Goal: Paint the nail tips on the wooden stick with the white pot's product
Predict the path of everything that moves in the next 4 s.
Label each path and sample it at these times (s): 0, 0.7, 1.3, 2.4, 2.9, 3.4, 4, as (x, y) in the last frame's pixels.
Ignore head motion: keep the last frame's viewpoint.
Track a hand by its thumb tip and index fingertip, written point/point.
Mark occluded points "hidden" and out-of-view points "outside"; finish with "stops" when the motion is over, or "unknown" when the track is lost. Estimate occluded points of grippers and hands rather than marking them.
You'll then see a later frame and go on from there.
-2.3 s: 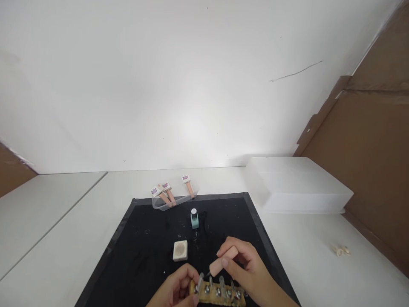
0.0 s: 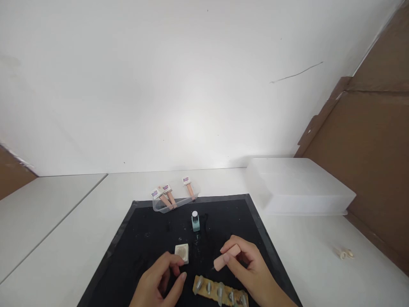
pink-handled polish brush: (226, 258) (223, 263) (217, 272) (214, 277) (217, 262) (222, 255) (224, 259)
square white polish pot: (182, 253) (184, 253) (179, 250) (182, 263) (175, 251) (185, 255) (185, 254)
left hand: (185, 266)/(184, 263) (186, 260)/(186, 247) (170, 253)/(186, 245) (180, 280)/(187, 258) (177, 261)/(178, 244) (186, 263)/(186, 247) (183, 263)/(186, 239)
right hand: (222, 250)/(221, 260) (221, 263)/(216, 263) (220, 283)/(212, 268) (213, 290)/(203, 273) (218, 266)/(210, 257) (224, 249)/(214, 251) (223, 255)/(222, 264)

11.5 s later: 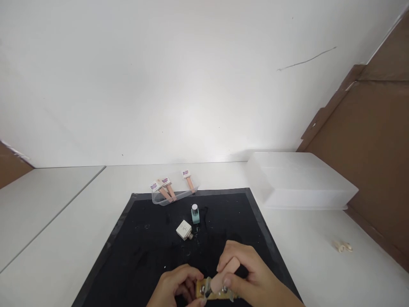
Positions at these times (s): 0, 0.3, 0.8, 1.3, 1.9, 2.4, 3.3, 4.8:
pink-handled polish brush: (224, 275) (224, 270) (222, 261) (223, 256) (221, 256) (228, 247) (230, 247) (217, 271)
square white polish pot: (184, 230) (184, 230) (184, 230) (184, 230) (184, 230) (184, 230) (189, 238) (175, 244)
left hand: (203, 299)/(206, 286) (203, 298)/(204, 283) (205, 293)/(205, 284) (204, 293)/(203, 283) (204, 292)/(204, 284) (186, 292)/(200, 274) (178, 245)/(189, 235) (173, 246)/(175, 232)
right hand: (220, 271)/(220, 276) (220, 268)/(218, 270) (217, 261)/(218, 269) (219, 251)/(219, 264) (219, 254)/(217, 264) (225, 242)/(225, 257) (225, 239)/(226, 257) (219, 280)/(210, 262)

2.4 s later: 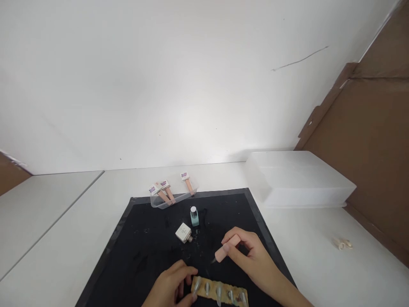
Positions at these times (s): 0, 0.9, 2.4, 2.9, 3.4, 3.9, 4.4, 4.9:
pink-handled polish brush: (227, 248) (229, 248) (214, 273) (212, 277) (210, 276) (210, 272) (211, 274) (216, 262)
square white polish pot: (183, 233) (187, 241) (172, 246) (176, 252) (178, 257) (175, 268) (174, 267) (172, 251)
left hand: (187, 296)/(200, 277) (177, 248)/(188, 237) (171, 249)/(173, 235) (174, 257)/(176, 245) (176, 265)/(171, 256) (174, 268)/(171, 255) (172, 273)/(172, 254) (168, 254)/(171, 245)
right hand: (223, 243)/(224, 258) (224, 240)/(224, 258) (217, 282)/(207, 263) (216, 279)/(202, 264) (214, 276)/(198, 265) (213, 273)/(199, 265) (213, 271)/(200, 269) (218, 256)/(205, 255)

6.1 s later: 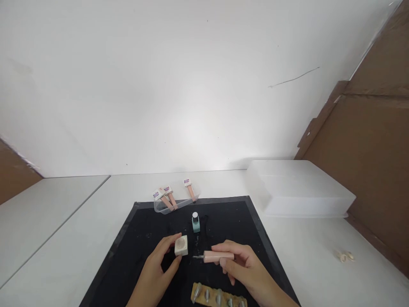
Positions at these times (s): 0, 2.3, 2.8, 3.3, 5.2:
pink-handled polish brush: (217, 257) (230, 248) (229, 252) (226, 269) (226, 274)
right hand: (218, 257)/(208, 251) (228, 251)/(225, 245) (225, 254)/(225, 252) (218, 260)/(220, 276) (219, 271)/(218, 285)

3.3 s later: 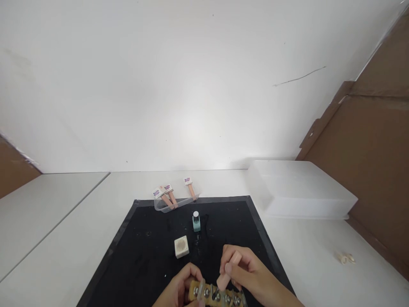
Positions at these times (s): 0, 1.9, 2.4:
right hand: (221, 261)/(223, 277) (222, 272)/(221, 286) (226, 263)/(223, 278)

